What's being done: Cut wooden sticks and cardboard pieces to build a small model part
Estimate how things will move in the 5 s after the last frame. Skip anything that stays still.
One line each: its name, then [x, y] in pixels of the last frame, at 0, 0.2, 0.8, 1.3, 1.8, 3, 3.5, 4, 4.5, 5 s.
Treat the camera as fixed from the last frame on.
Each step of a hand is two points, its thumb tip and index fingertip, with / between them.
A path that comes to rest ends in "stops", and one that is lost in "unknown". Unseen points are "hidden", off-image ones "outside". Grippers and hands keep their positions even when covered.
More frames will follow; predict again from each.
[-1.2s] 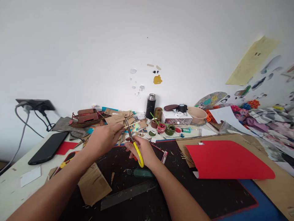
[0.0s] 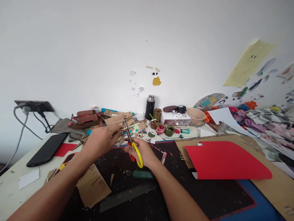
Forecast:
thin wooden stick: [130, 126] [130, 126] [130, 126] [130, 126] [130, 127] [131, 129] [131, 131] [132, 130] [135, 134] [134, 136]
left hand: [121, 131]/[120, 133] [120, 130]/[118, 133] [121, 131]/[121, 132] [121, 131]/[120, 132] [122, 131]/[121, 132] [122, 133]/[121, 136] [126, 133]/[119, 141] [125, 134]/[123, 136] [123, 139]/[126, 140] [125, 139]/[124, 142]
right hand: [122, 150]/[122, 142] [122, 148]/[123, 141] [121, 151]/[122, 143] [120, 151]/[123, 144] [121, 150]/[122, 143] [123, 144]/[131, 151] [128, 146]/[129, 152] [122, 147]/[125, 150] [124, 143]/[125, 146] [122, 146]/[127, 154]

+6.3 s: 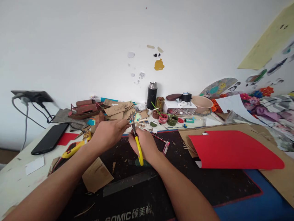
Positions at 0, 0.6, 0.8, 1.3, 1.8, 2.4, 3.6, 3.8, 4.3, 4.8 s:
scissors with red and yellow handles: [136, 136] [133, 138] [133, 138] [136, 137] [135, 136] [135, 136] [135, 136] [125, 145] [121, 150] [120, 154]
thin wooden stick: [136, 123] [134, 124] [134, 123] [136, 122] [135, 121] [135, 121] [103, 94] [111, 98] [126, 122] [128, 127]
left hand: [127, 126]/[125, 129] [130, 128]/[119, 135] [129, 125]/[117, 134] [126, 124]/[125, 127] [125, 123]/[124, 127] [123, 124]/[123, 126] [104, 102]/[96, 111] [105, 105]/[102, 113] [121, 123]/[120, 128] [122, 127]/[123, 131]
right hand: [130, 135]/[131, 137] [128, 139]/[129, 138] [129, 138]/[129, 137] [128, 137]/[130, 138] [124, 136]/[126, 138] [124, 134]/[126, 139] [127, 135]/[130, 137] [118, 149]/[127, 145] [122, 156]/[120, 147] [132, 129]/[131, 130]

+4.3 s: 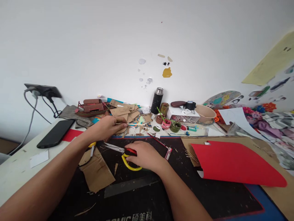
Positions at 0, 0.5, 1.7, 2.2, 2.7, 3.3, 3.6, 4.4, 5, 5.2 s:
thin wooden stick: [132, 125] [133, 130] [134, 134] [135, 135] [135, 135] [137, 130] stops
left hand: [128, 125]/[126, 130] [128, 129]/[129, 133] [131, 137]/[131, 136] [133, 136]/[131, 137] unknown
right hand: [126, 158]/[123, 149] [137, 131]/[136, 132] [135, 137]/[137, 141] [137, 136]/[138, 140] [137, 137]/[137, 140] [139, 132]/[137, 137] [139, 130]/[137, 135] [138, 132]/[136, 141] [140, 128]/[140, 136] [138, 130]/[140, 136]

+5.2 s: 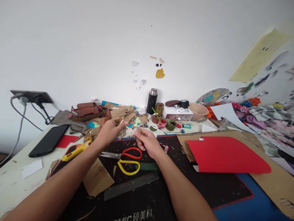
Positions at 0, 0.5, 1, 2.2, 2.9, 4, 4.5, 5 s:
thin wooden stick: [135, 130] [139, 128] [139, 128] [136, 127] [133, 133] [132, 135] stops
short wooden stick piece: [121, 122] [130, 134] [133, 143] stops
left hand: [130, 121]/[123, 127] [129, 133]/[125, 135] [130, 140]/[129, 139] [131, 127]/[129, 131] [129, 134]/[130, 135] [130, 137]/[127, 137] [130, 138]/[128, 139] [130, 138]/[129, 140]
right hand: [135, 131]/[137, 137] [139, 127]/[141, 134] [137, 128]/[139, 135] [138, 128]/[139, 132] [135, 135]/[133, 135] [135, 136]/[136, 139] stops

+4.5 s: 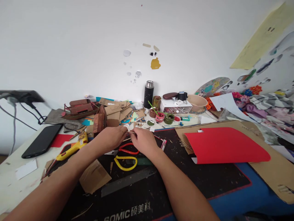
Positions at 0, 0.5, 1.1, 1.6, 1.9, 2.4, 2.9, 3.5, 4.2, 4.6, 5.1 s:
left hand: [126, 134]/[124, 135] [126, 134]/[125, 136] [126, 134]/[126, 135] [126, 136]/[126, 138] [128, 135]/[125, 136] [128, 135]/[126, 137] [128, 135]/[126, 138] [128, 135]/[127, 138] [128, 134]/[119, 143] [132, 127]/[122, 138] [135, 127]/[127, 137]
right hand: [131, 133]/[133, 136] [132, 133]/[133, 136] [133, 134]/[134, 137] [133, 134]/[134, 137] [132, 134]/[134, 136] [132, 134]/[134, 136] [132, 134]/[134, 136] [132, 134]/[134, 136] [125, 131]/[129, 142] [132, 123]/[134, 138] [134, 121]/[137, 136]

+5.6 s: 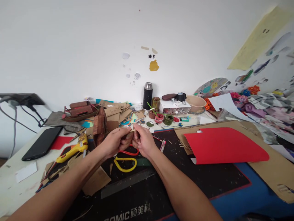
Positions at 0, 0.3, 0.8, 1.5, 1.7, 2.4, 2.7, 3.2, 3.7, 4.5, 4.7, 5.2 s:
thin wooden stick: [132, 130] [130, 131] [127, 130] [129, 132] stops
left hand: [133, 126]/[125, 138] [129, 131]/[130, 134] [124, 133]/[125, 135] [124, 135]/[124, 136] [124, 136]/[124, 137] [121, 135]/[123, 136] [121, 136]/[123, 137] [121, 136]/[123, 137] [121, 136]/[123, 138] [122, 137]/[123, 138] [122, 137]/[124, 139] [123, 135]/[124, 136]
right hand: [134, 122]/[136, 137] [131, 123]/[132, 136] [129, 131]/[129, 134] [131, 134]/[132, 136] [130, 134]/[132, 136] [129, 135]/[131, 137] [130, 136]/[132, 137] [131, 136]/[132, 137] [132, 136]/[132, 137] [132, 137]/[131, 136] [132, 136]/[132, 137] [131, 134]/[131, 136]

